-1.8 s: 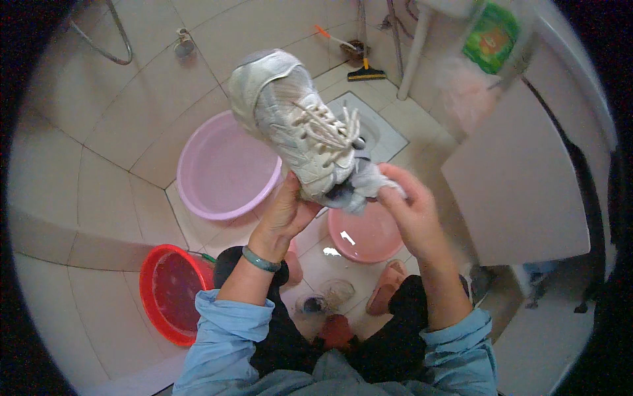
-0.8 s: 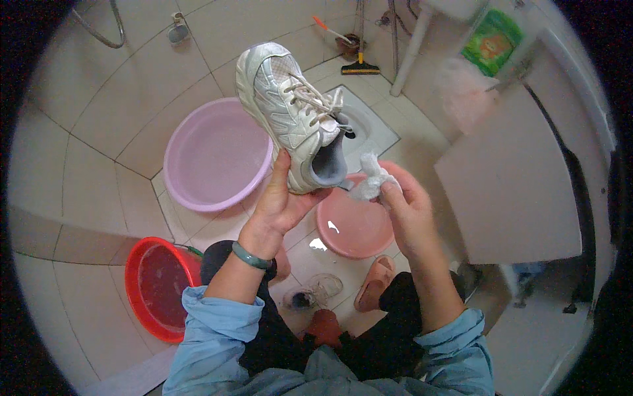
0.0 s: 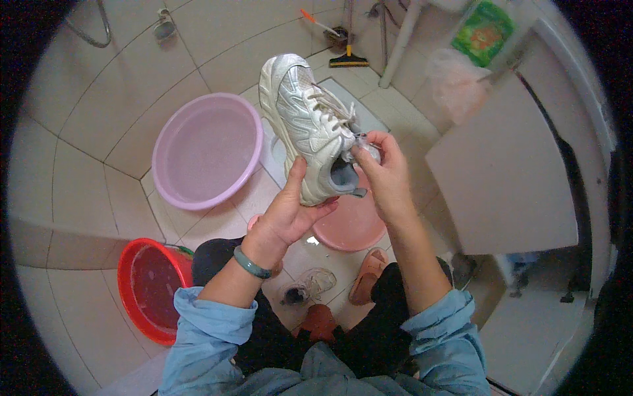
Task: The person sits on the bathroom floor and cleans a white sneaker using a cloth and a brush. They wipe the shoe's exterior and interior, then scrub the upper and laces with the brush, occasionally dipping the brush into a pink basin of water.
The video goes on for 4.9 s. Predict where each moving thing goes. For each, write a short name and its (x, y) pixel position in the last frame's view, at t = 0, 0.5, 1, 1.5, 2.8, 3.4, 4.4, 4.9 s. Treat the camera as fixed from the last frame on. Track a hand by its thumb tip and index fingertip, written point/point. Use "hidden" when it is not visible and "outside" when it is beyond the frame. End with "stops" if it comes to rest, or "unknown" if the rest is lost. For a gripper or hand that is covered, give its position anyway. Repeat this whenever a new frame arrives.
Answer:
white and silver sneaker: (311, 129) (324, 141) (270, 127) (296, 125) (264, 110) (292, 93) (349, 155) (310, 135)
small white cloth: (364, 149) (371, 183) (377, 215) (383, 200) (360, 188) hidden hidden (374, 215)
left hand: (298, 158)/(325, 159) (299, 166)/(315, 159) (246, 152)/(306, 158) (264, 176)/(320, 193) (275, 172)/(325, 184) (282, 168)/(322, 172) (303, 190)/(320, 193) (274, 163)/(314, 171)
right hand: (361, 145)/(356, 138) (344, 188)/(335, 190) (383, 216)/(381, 199) (397, 206)/(383, 189) (371, 197)/(363, 176) (312, 198)/(316, 169) (321, 234)/(320, 214) (367, 225)/(364, 211)

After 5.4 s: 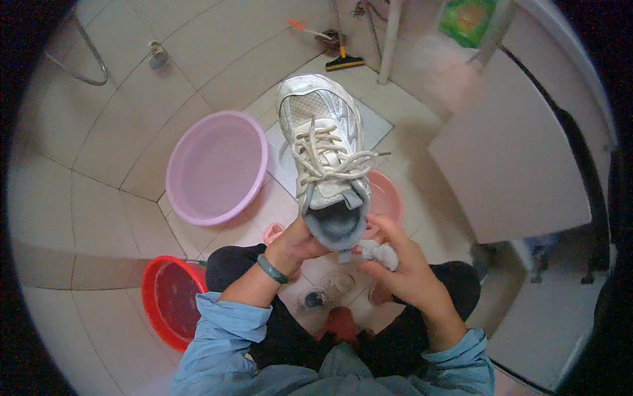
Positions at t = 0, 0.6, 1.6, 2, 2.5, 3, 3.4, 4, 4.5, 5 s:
white and silver sneaker: (326, 160) hidden outside outside outside outside outside hidden hidden hidden
white and silver sneaker: (327, 292) (327, 292) (327, 292) (327, 292) (327, 292) (341, 289) (343, 280) (348, 243) (426, 211) (387, 183)
small white cloth: (379, 254) (491, 352) hidden hidden hidden hidden (417, 349) (488, 297) (502, 321) (506, 315)
left hand: (322, 189)/(357, 191) (432, 214)/(449, 219) (381, 186)/(382, 193) (349, 192)/(354, 199) (341, 242)/(342, 244) (336, 297)/(334, 293) (330, 275)/(336, 279) (337, 255)/(340, 239) (373, 216)/(400, 200) (370, 180)/(381, 171)
right hand: (361, 266)/(365, 222) (479, 349)/(490, 335) outside outside (410, 373)/(408, 374) (402, 365)/(400, 363) (413, 342)/(411, 341) (497, 293)/(491, 291) (506, 326)/(506, 312) (505, 315)/(502, 311)

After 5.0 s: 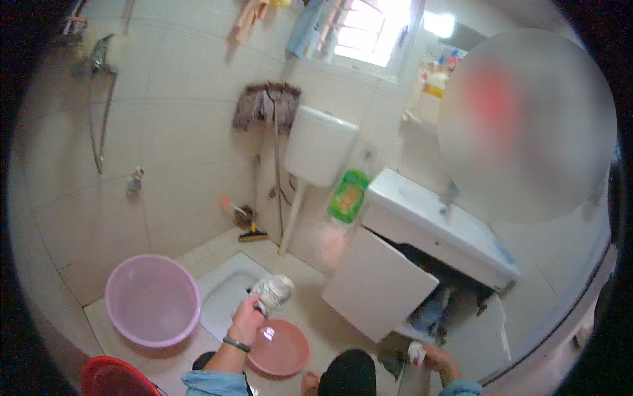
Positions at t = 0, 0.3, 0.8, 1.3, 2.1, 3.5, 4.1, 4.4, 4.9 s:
white and silver sneaker: (270, 294) (268, 286) (256, 287) (257, 288) (268, 290) (261, 282) (259, 283) (262, 280) (275, 275)
small white cloth: (416, 352) (444, 323) (486, 269) (491, 238) hidden hidden hidden hidden hidden
white scrub brush with dark bristles: hidden hidden hidden hidden hidden (403, 343) (354, 354) (295, 338) (283, 343)
left hand: (258, 293)/(264, 288) (249, 285)/(259, 283) (238, 282)/(246, 282) (238, 288)/(244, 288) (248, 286)/(257, 288) (252, 287)/(256, 287) (252, 287)/(256, 285) (251, 292)/(251, 287) (254, 299)/(251, 291)
right hand: (415, 352)/(411, 353) (444, 336)/(447, 334) (494, 247)/(498, 251) (489, 233)/(491, 232) (411, 333)/(414, 326) (405, 356)/(409, 356) (359, 360)/(355, 359) (305, 346)/(303, 343) (288, 351)/(291, 343)

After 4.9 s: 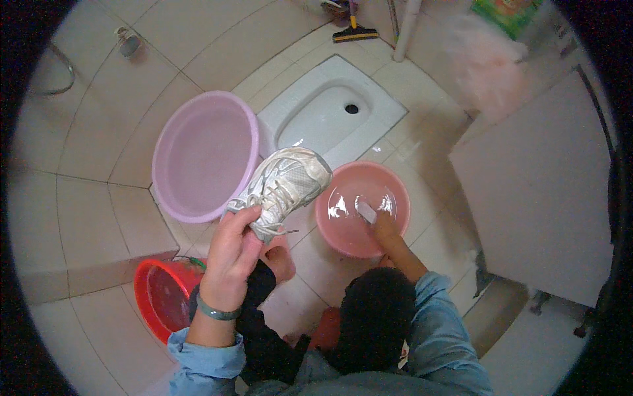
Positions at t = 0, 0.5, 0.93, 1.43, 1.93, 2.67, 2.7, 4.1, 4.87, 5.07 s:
white and silver sneaker: (282, 190) (281, 187) (285, 184) (289, 186) (298, 186) (292, 172) (290, 172) (280, 182) (290, 181) (290, 175)
white scrub brush with dark bristles: (368, 213) (413, 165) (389, 187) (338, 193) (323, 188) (382, 170) (356, 178) (279, 219) (321, 163) (288, 215)
left hand: (257, 224)/(260, 202) (261, 198)/(272, 186) (272, 186)/(282, 177) (278, 185)/(287, 176) (309, 194)/(313, 184) (274, 180)/(293, 165) (272, 179)/(293, 165) (266, 168)/(292, 164) (267, 167)/(296, 157) (261, 168)/(289, 155)
right hand: (368, 226)/(379, 213) (406, 204)/(409, 181) (399, 207)/(407, 182) (345, 231)/(351, 196) (329, 230)/(337, 202) (370, 213)/(396, 178) (357, 223)/(386, 182) (291, 259)/(291, 223) (316, 216)/(329, 175) (299, 239)/(307, 199)

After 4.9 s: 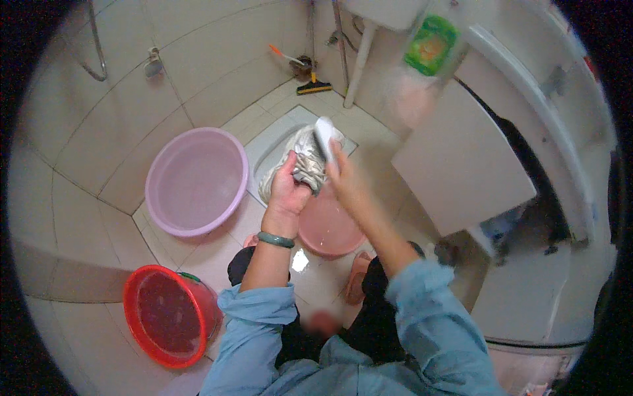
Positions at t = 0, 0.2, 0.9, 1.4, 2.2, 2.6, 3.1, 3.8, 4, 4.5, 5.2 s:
white and silver sneaker: (302, 160) (301, 158) (305, 155) (306, 158) (298, 161) (306, 171) (293, 178) (297, 173) (298, 171) (305, 182) (305, 178)
white scrub brush with dark bristles: (326, 142) (309, 172) (327, 159) (323, 151) (309, 170) (344, 213) (346, 209) (377, 175) (344, 170) (327, 139) (336, 142)
left hand: (287, 151)/(305, 145) (282, 153)/(299, 146) (293, 158)/(303, 150) (297, 161)/(308, 154) (293, 167)/(303, 161) (291, 170)/(302, 166) (281, 179)/(288, 174) (296, 164)/(302, 160) (294, 166)/(303, 159) (307, 178)/(312, 172) (309, 173)/(317, 167)
right hand: (324, 175)/(330, 150) (317, 188)/(321, 161) (327, 188)/(336, 165) (323, 179)/(331, 156) (319, 193)/(321, 169) (341, 224)/(350, 214) (345, 218)/(349, 218) (379, 186)/(378, 171) (354, 188)/(354, 166) (328, 166)/(331, 150) (342, 170)/(348, 152)

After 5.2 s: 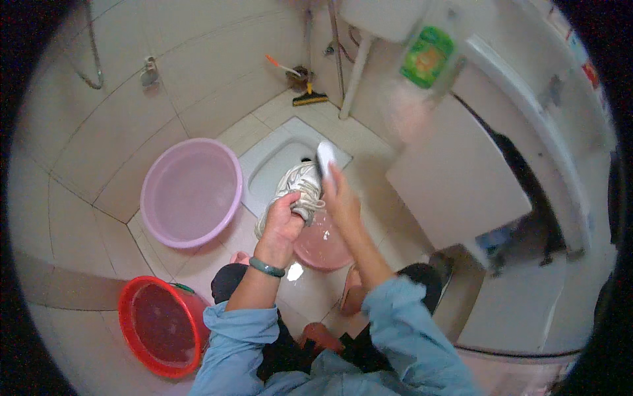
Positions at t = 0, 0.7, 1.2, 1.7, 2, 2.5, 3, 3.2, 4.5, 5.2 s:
white and silver sneaker: (296, 195) (310, 182) (318, 187) (322, 182) (322, 191) (329, 188) (315, 202) (312, 196) (309, 193) (293, 194)
white scrub brush with dark bristles: (325, 161) (325, 202) (347, 157) (335, 197) (337, 195) (349, 198) (360, 165) (349, 177) (353, 220) (356, 217)
left hand: (299, 191)/(308, 184) (300, 188)/(308, 180) (309, 188)/(319, 182) (311, 183)/(321, 178) (310, 190)/(319, 185) (319, 179)/(332, 177) (328, 193)/(339, 193) (330, 194)/(339, 205) (318, 195)/(316, 192) (314, 198)/(309, 197)
right hand: (330, 188)/(336, 171) (327, 215)/(335, 194) (343, 181)/(349, 167) (335, 209)/(343, 190) (336, 217)/(342, 198) (356, 221)/(359, 199) (361, 180)/(365, 168) (349, 196)/(352, 180) (349, 228)/(354, 220) (360, 225)/(361, 219)

